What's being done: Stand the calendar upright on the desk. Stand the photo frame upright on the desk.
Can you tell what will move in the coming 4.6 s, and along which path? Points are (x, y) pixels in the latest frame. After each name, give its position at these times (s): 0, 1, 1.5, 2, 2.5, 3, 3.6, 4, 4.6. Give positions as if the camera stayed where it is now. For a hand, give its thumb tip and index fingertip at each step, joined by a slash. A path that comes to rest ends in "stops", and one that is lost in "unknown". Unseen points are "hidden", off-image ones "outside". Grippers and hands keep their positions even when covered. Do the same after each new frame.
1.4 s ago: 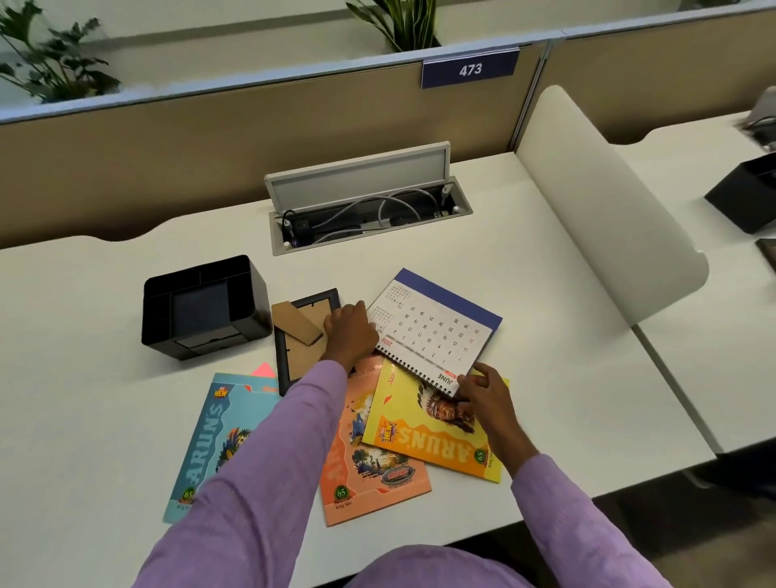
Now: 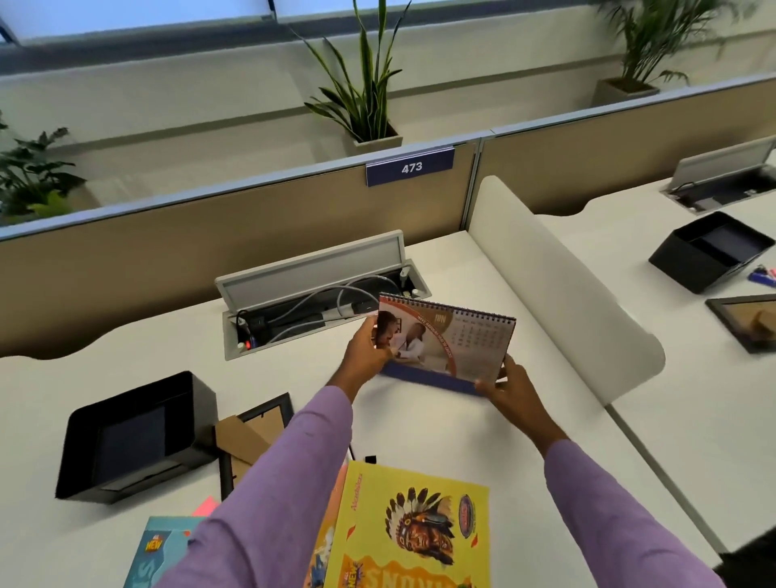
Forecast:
dark wooden photo frame: (255, 441) (255, 441) (255, 441) (255, 441) (255, 441) (262, 452) (274, 448) (283, 418) (292, 369)
left hand: (400, 350)/(390, 321) (392, 371)/(385, 343) (377, 378)/(368, 349) (334, 433)/(306, 393) (322, 456)/(287, 419) (266, 476)/(242, 459) (231, 457)/(220, 442) (202, 398)/(242, 403) (203, 356)/(271, 359)
right hand: (474, 381)/(483, 357) (497, 378)/(492, 354) (497, 385)/(515, 361) (429, 429)/(465, 392) (346, 454)/(371, 404) (278, 498)/(293, 457) (296, 495)/(291, 457) (314, 415)/(305, 399) (304, 336)/(301, 328)

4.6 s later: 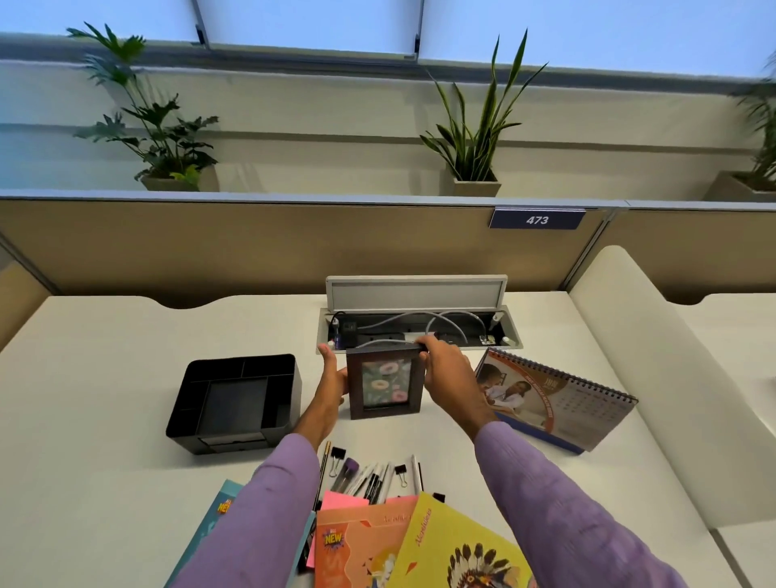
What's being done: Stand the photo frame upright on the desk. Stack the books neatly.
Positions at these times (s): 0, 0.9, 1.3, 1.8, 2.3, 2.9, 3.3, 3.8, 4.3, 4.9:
yellow notebook: (461, 560) (461, 560) (461, 560) (461, 560) (461, 560) (461, 560) (461, 560) outside outside (548, 541)
orange notebook: (361, 552) (361, 552) (361, 552) (361, 552) (361, 552) (361, 552) (361, 552) (361, 552) outside outside
left hand: (322, 347)/(371, 366) (323, 340)/(359, 355) (327, 339)/(357, 356) (331, 342)/(367, 351) (344, 349)/(332, 343) (379, 421)/(360, 381) (379, 492)/(359, 449) outside/(359, 557) outside/(322, 583) outside
right hand: (415, 355)/(413, 346) (413, 334)/(414, 321) (410, 343)/(416, 319) (399, 364)/(417, 315) (395, 381)/(439, 321) (395, 415)/(416, 376) (403, 483)/(419, 443) (448, 572)/(469, 506) (507, 527)/(511, 546) (593, 520)/(587, 522)

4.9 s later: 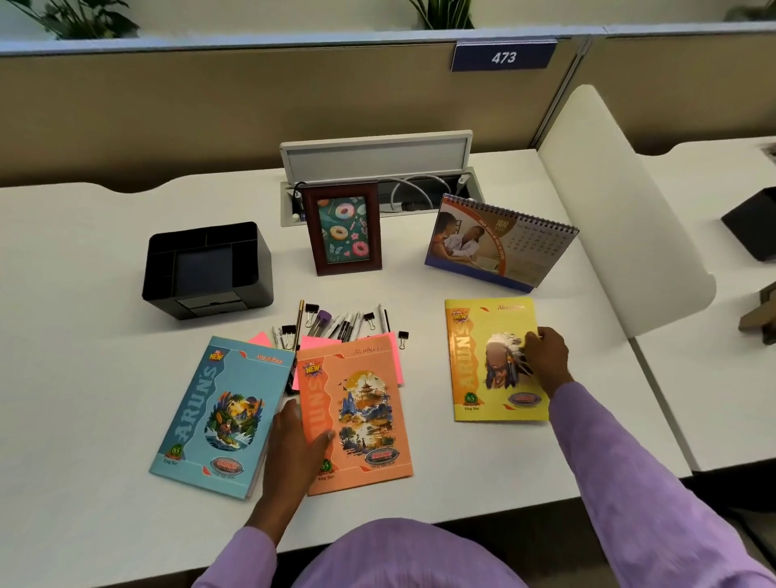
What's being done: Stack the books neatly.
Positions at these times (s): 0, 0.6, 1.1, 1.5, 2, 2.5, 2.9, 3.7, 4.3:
yellow notebook: (496, 360) (483, 355) (488, 415) (488, 415) (488, 415) (488, 415) (488, 415) (488, 415) hidden
orange notebook: (354, 413) (353, 415) (380, 408) (419, 394) (490, 349) (485, 351) (484, 354) (424, 354) (424, 354)
light blue notebook: (224, 416) (224, 416) (224, 416) (224, 416) (224, 416) (224, 416) (222, 411) (214, 352) (442, 367)
left hand: (333, 432)/(302, 404) (332, 433)/(308, 420) (338, 413)/(330, 401) (373, 402)/(366, 389) (334, 417)/(326, 401) (285, 433)/(276, 420) (274, 456)/(229, 423) (204, 412)/(201, 393) (305, 414)/(295, 379)
right hand: (532, 338)/(527, 341) (505, 338)/(523, 333) (444, 357)/(440, 360) (468, 378)/(461, 364) (536, 340)/(521, 334) (508, 336)/(520, 339) (505, 344)/(530, 347) (243, 399)/(258, 379) (465, 350)/(461, 340)

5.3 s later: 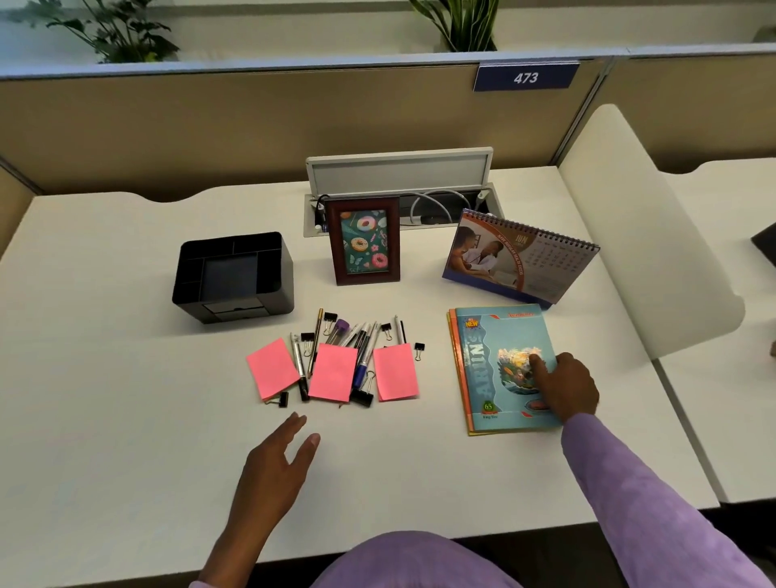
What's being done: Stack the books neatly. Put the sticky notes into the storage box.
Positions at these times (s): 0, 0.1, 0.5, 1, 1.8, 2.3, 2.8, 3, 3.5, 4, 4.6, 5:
pink sticky note pad: (395, 371) (395, 371) (395, 371) (390, 373) (371, 377) (234, 282) (202, 251) stops
pink sticky note pad: (333, 372) (333, 372) (333, 372) (333, 372) (333, 372) (333, 372) (333, 372) (333, 372) (333, 372) (322, 374) (324, 358) (332, 334)
left hand: (316, 438)/(305, 415) (315, 438)/(304, 416) (311, 441)/(299, 420) (309, 439)/(299, 417) (340, 417)/(331, 393) (206, 304)/(210, 298) (175, 260)/(178, 255) (183, 267)/(184, 264) (197, 279)/(193, 268) (238, 306)/(224, 285) (278, 338)/(264, 318) (301, 336)/(303, 329)
right hand: (536, 357)/(554, 373) (534, 358)/(554, 374) (529, 357)/(551, 362) (393, 395)/(401, 350) (396, 355)/(390, 352) (376, 390)/(373, 381) (393, 417)/(389, 409) (387, 418)/(385, 410) (348, 399)/(357, 374) (336, 389)/(333, 344) (347, 341)/(340, 341) (364, 330)/(360, 325)

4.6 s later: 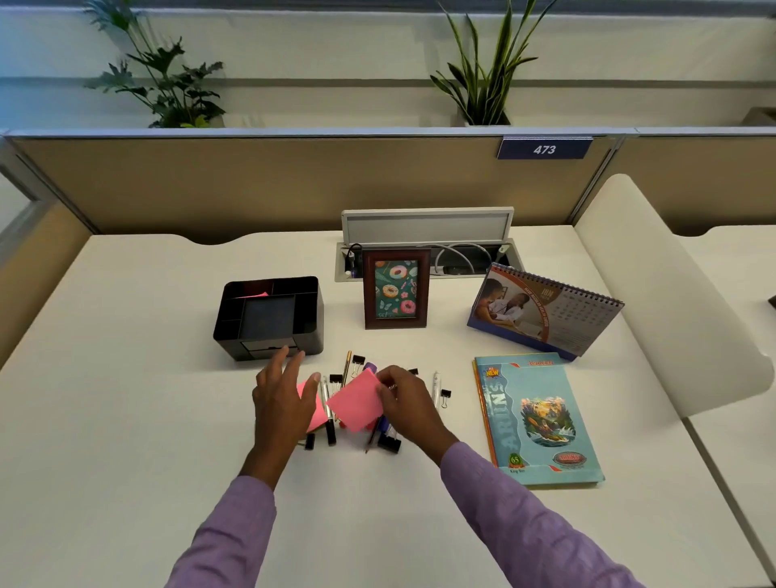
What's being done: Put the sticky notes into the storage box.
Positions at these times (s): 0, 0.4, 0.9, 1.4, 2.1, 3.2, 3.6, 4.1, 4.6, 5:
pink sticky note pad: (358, 400) (369, 377) (291, 317) (254, 283) (253, 289) (247, 295) stops
pink sticky note pad: (315, 412) (315, 412) (315, 412) (315, 412) (315, 412) (315, 412) (294, 414) stops
left hand: (314, 378)/(301, 358) (340, 376)/(342, 370) (262, 323)/(265, 314) (230, 283)/(232, 285) (230, 297)/(235, 290) (258, 324)/(261, 297) (260, 360)/(271, 332) (258, 381)/(263, 358) (305, 420)/(284, 385) (293, 404)/(281, 393)
right hand: (381, 384)/(374, 384) (399, 374)/(395, 369) (407, 397)/(407, 390) (412, 430)/(413, 423) (414, 437)/(418, 429) (332, 443)/(315, 415) (330, 441)/(317, 420) (324, 417)/(322, 415) (330, 435)/(325, 425) (330, 437)/(322, 423)

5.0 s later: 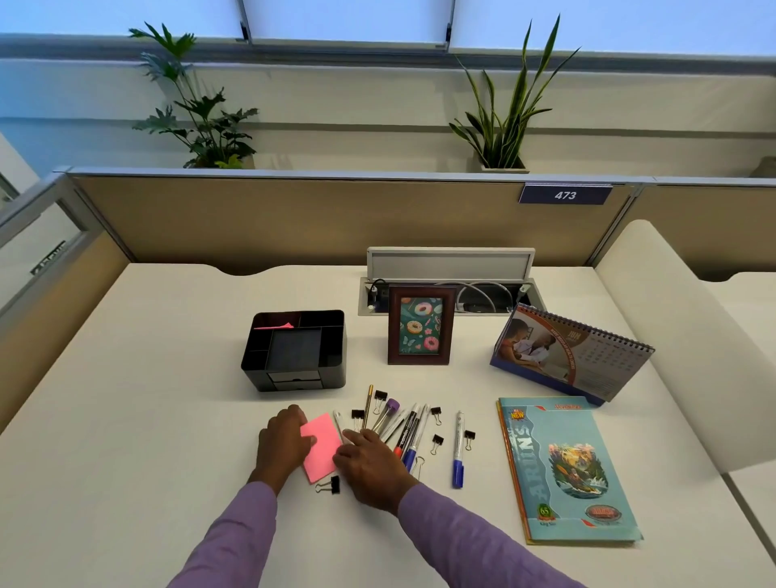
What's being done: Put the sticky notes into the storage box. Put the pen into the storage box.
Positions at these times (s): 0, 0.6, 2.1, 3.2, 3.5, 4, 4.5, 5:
pink sticky note pad: (321, 447) (273, 325) stops
white marker with blue cap: (458, 450) (458, 450) (457, 445) (342, 403) (243, 335) (257, 340) (262, 347) (258, 347)
left hand: (315, 439)/(304, 426) (250, 330)/(250, 326) (310, 381)/(298, 362) (347, 409)/(348, 387) (246, 337)/(226, 311) (253, 342)/(248, 337) (261, 357)/(251, 339) (286, 393)/(267, 364)
right hand: (352, 476)/(343, 461) (395, 493)/(388, 464) (444, 467)/(463, 443) (409, 441)/(407, 449) (415, 461)/(414, 468) (417, 469)/(416, 476) (414, 467)/(410, 452) (420, 471)/(403, 458)

